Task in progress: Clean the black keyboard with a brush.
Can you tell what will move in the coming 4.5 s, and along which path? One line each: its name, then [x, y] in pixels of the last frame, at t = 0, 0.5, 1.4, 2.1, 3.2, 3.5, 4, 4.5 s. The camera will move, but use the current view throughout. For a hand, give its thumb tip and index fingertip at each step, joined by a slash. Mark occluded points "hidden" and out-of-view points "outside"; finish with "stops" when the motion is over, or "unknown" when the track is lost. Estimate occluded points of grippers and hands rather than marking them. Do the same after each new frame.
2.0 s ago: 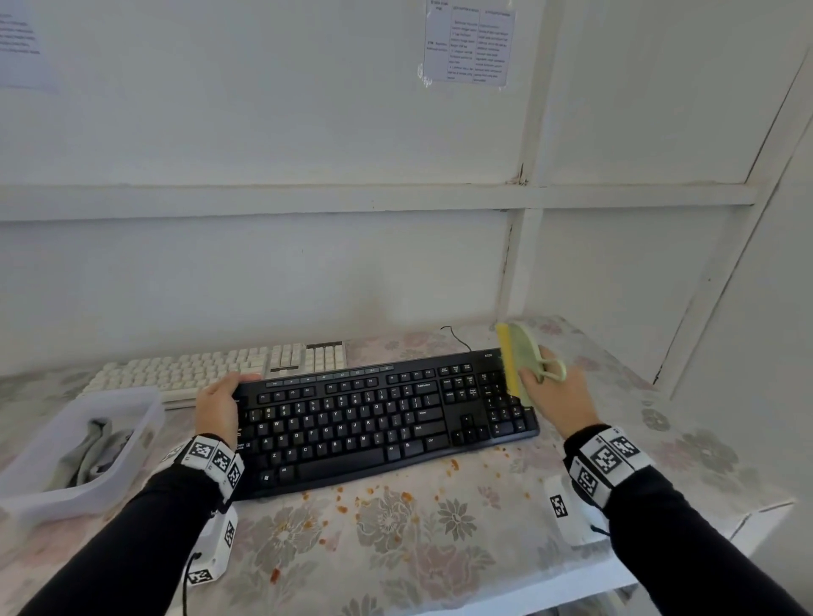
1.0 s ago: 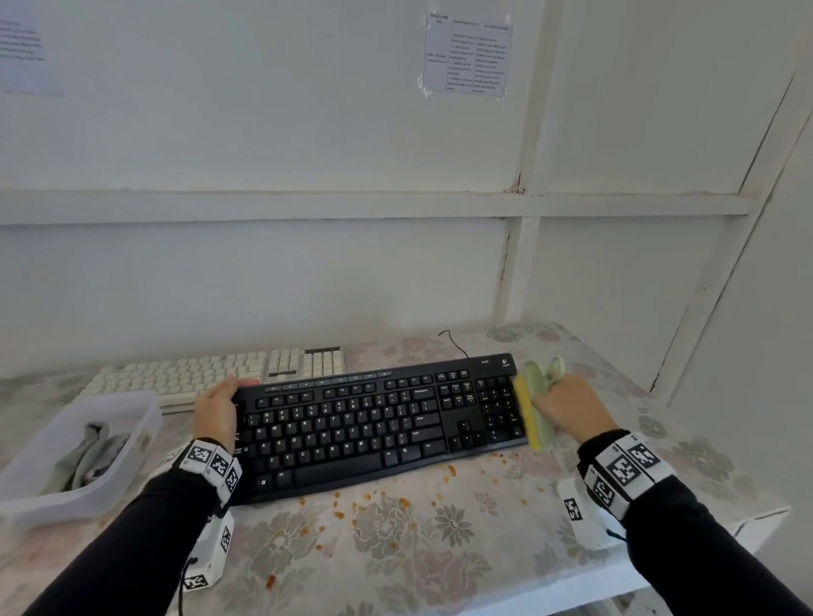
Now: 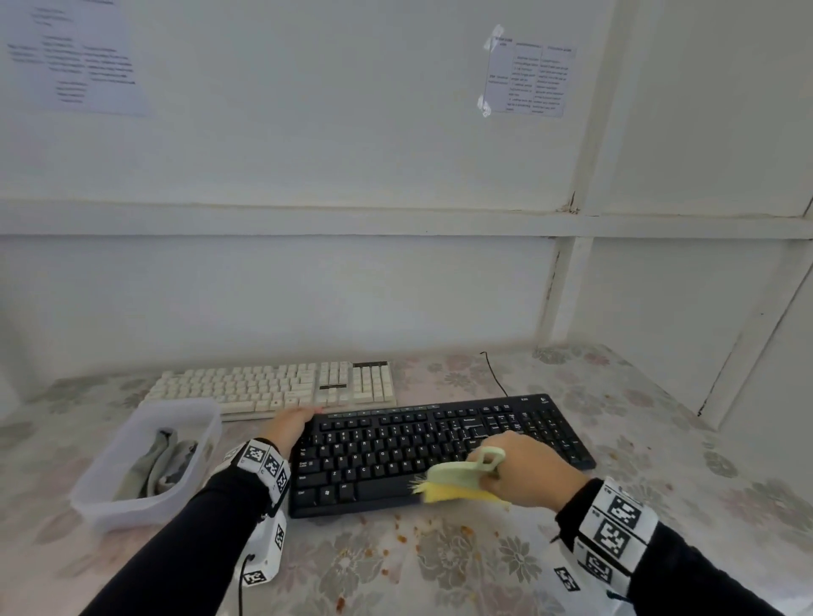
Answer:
green hand brush with yellow bristles: [457, 480] [378, 487] [385, 439] [337, 392] [373, 394] [366, 419] [359, 410] [349, 400]
left hand: [319, 411]/[327, 417] [329, 443]/[320, 424] [320, 470]/[311, 431] [318, 530]/[319, 447] [313, 529]/[314, 443] [313, 527]/[308, 437] [311, 532]/[309, 438] [315, 519]/[314, 429]
right hand: [479, 473]/[468, 476] [394, 479]/[383, 478] [393, 437]/[387, 424] [355, 384]/[352, 389] [389, 384]/[385, 387] [388, 407]/[384, 412] [377, 403]/[365, 401] [377, 391]/[365, 397]

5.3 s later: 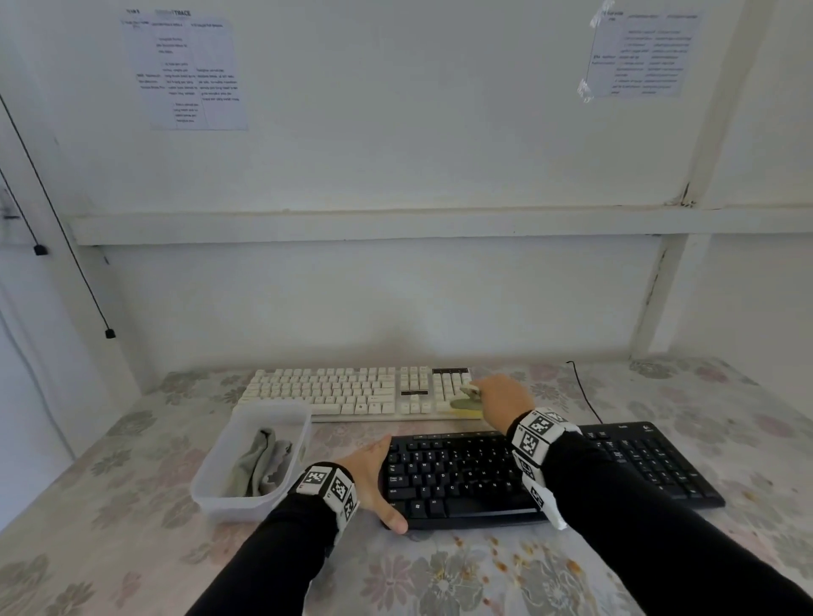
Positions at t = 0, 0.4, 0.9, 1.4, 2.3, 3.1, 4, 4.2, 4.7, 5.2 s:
green hand brush with yellow bristles: [467, 403] [485, 430] [444, 429] [575, 403] [618, 406] [585, 443] [577, 467] [629, 449] [428, 488] [627, 471]
left hand: [408, 534]/[410, 445] [411, 539]/[405, 446] [413, 534]/[394, 433] [413, 538]/[396, 436] [421, 540]/[394, 436] [418, 552]/[402, 446] [415, 540]/[396, 443] [422, 546]/[391, 441] stops
right hand: [493, 396]/[474, 402] [503, 411]/[491, 411] [468, 421]/[448, 404] [600, 391]/[585, 387] [653, 396]/[629, 388] [607, 418]/[581, 407] [613, 458]/[579, 445] [658, 436]/[624, 421] [461, 483]/[457, 479] [665, 468]/[642, 451]

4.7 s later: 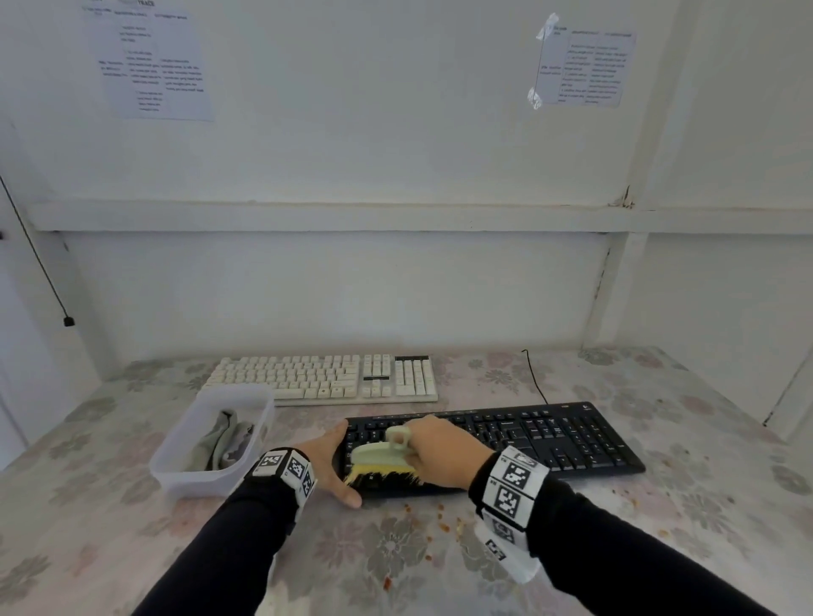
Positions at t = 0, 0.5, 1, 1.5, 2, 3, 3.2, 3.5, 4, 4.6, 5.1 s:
black keyboard: [493, 445] [489, 452] [490, 453] [485, 450] [483, 453] [486, 451] [489, 450] [484, 450] [484, 450] [488, 450] [477, 452]
green hand brush with yellow bristles: [380, 458] [561, 442] [433, 436] [480, 447] [516, 417] [486, 408] [412, 418] [480, 417] [442, 410] [556, 427] [479, 403]
left hand: [369, 505]/[344, 418] [372, 510]/[346, 420] [369, 511]/[344, 419] [365, 511]/[361, 409] [356, 503]/[361, 407] [355, 503]/[366, 407] [358, 508]/[376, 406] [362, 506]/[376, 408] [364, 505]/[375, 408] [363, 503]/[375, 409] [394, 450]/[371, 401]
right hand: [410, 453]/[407, 451] [592, 438]/[576, 424] [452, 432]/[433, 413] [504, 440]/[484, 425] [535, 409]/[519, 394] [509, 398]/[485, 392] [437, 410]/[414, 394] [505, 409]/[481, 396] [470, 403]/[447, 390] [583, 421]/[571, 410] [503, 398]/[487, 394]

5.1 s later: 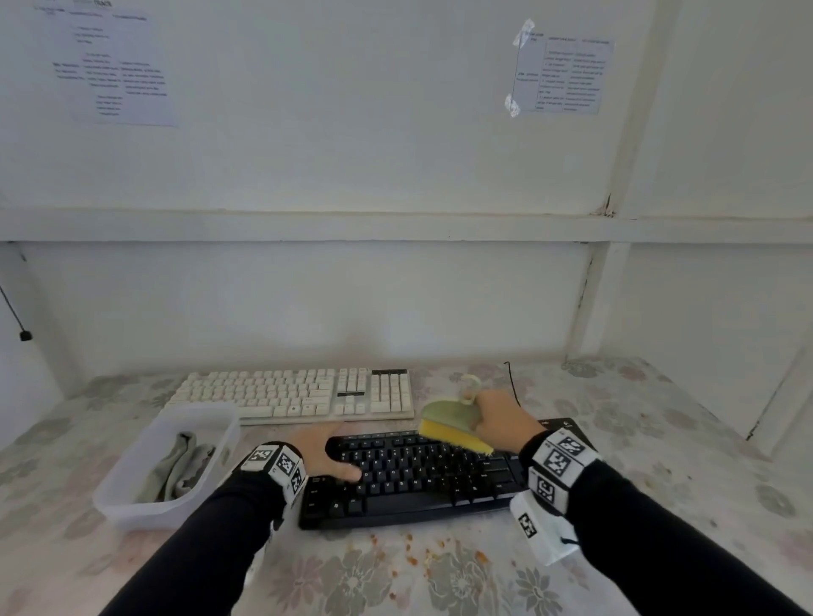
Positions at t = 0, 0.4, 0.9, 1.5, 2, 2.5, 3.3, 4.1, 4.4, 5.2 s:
black keyboard: [451, 474] [458, 474] [454, 458] stops
green hand brush with yellow bristles: [452, 423] [559, 435] [523, 423] [468, 483] [408, 470] [348, 440] [359, 489] [477, 447] [510, 434] [550, 454]
left hand: [362, 474]/[342, 419] [336, 424]/[319, 442] [320, 407]/[331, 414] [315, 402]/[336, 412] [311, 395]/[334, 402] [312, 397]/[333, 402] [313, 398]/[330, 401] stops
right hand: [476, 419]/[460, 413] [568, 427]/[568, 436] [523, 409]/[516, 383] [468, 468]/[464, 447] [411, 465]/[395, 436] [351, 438]/[341, 405] [363, 448]/[352, 432] [481, 440]/[474, 413] [515, 418]/[510, 395] [562, 450]/[547, 420]

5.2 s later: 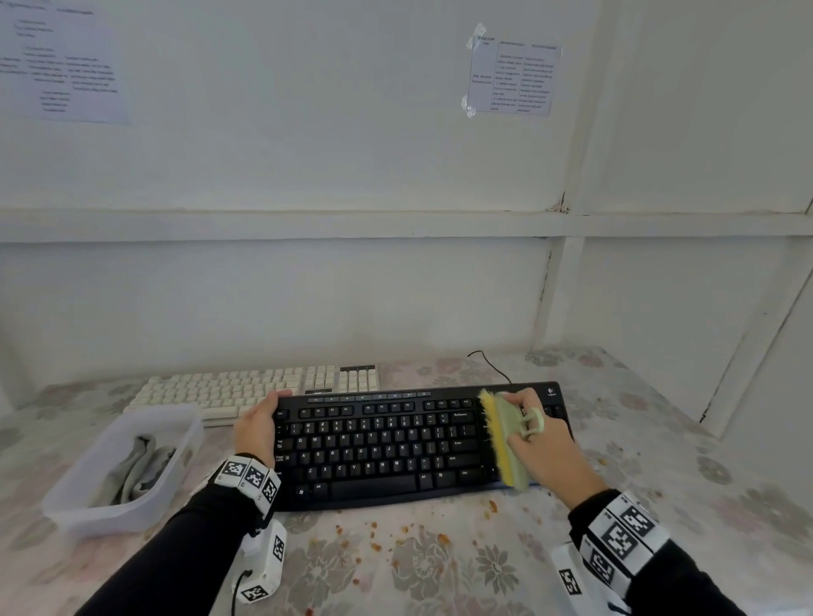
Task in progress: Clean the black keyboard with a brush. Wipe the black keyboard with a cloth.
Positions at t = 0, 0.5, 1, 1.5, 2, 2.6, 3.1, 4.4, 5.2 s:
black keyboard: [422, 445] [423, 445] [421, 444] [419, 446] [415, 447] [412, 449] [407, 454] [439, 451] [439, 451]
green hand brush with yellow bristles: [506, 436] [489, 427] [495, 447] [523, 446] [556, 444] [585, 468] [587, 466] [374, 415] [130, 449]
left hand: [276, 391]/[293, 392] [276, 392]/[293, 393] [275, 392]/[293, 394] [276, 390]/[293, 394] [273, 391]/[291, 395] [272, 400]/[290, 398] [274, 416]/[274, 420] [246, 492]/[238, 416] [84, 525]/[99, 448]
right hand: [517, 431]/[502, 403] [494, 432]/[490, 399] [499, 445]/[494, 418] [537, 444]/[522, 418] [569, 429]/[554, 410] [592, 424]/[578, 417] [590, 422]/[572, 409] [354, 402]/[335, 373] [56, 423]/[78, 426]

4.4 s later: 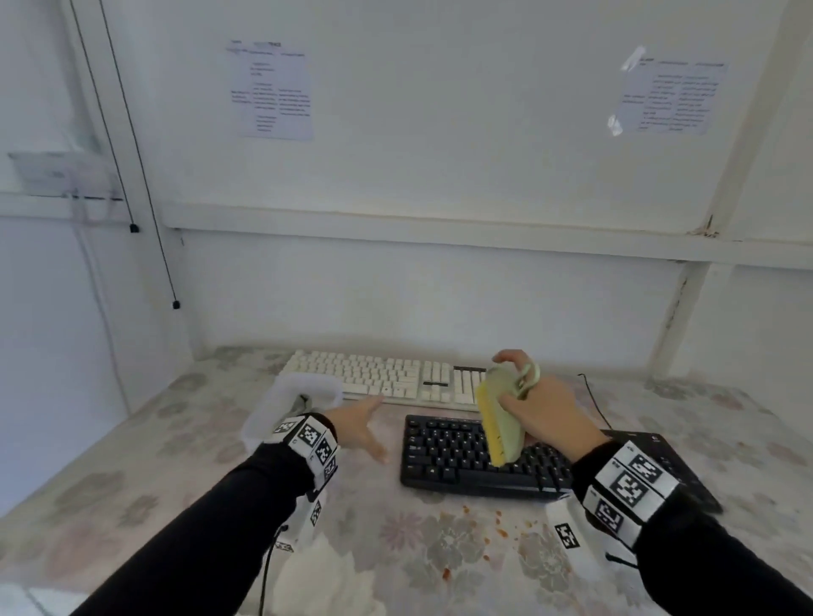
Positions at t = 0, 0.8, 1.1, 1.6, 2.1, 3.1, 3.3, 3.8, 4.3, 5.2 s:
green hand brush with yellow bristles: [500, 411] [281, 404] [275, 406] [285, 414] stops
grey cloth: [300, 405] [300, 405] [300, 405] [295, 431] [302, 431] [476, 422] [479, 447] [475, 442] [497, 405] [500, 422]
left hand: [390, 456]/[379, 392] [272, 453]/[273, 398] [260, 449]/[276, 410] [261, 453]/[279, 413] [261, 448]/[276, 412] [266, 457]/[264, 432] [261, 452]/[248, 430] [423, 422]/[409, 377] [479, 402]/[471, 388] [489, 397]/[493, 394]
right hand: [503, 392]/[488, 364] [256, 371]/[267, 376] [233, 384]/[263, 364] [280, 391]/[291, 409] [290, 396]/[299, 399] [471, 384]/[475, 395] [489, 440]/[496, 425] [474, 402]/[469, 402] [520, 392]/[527, 371] [517, 426]/[520, 391]

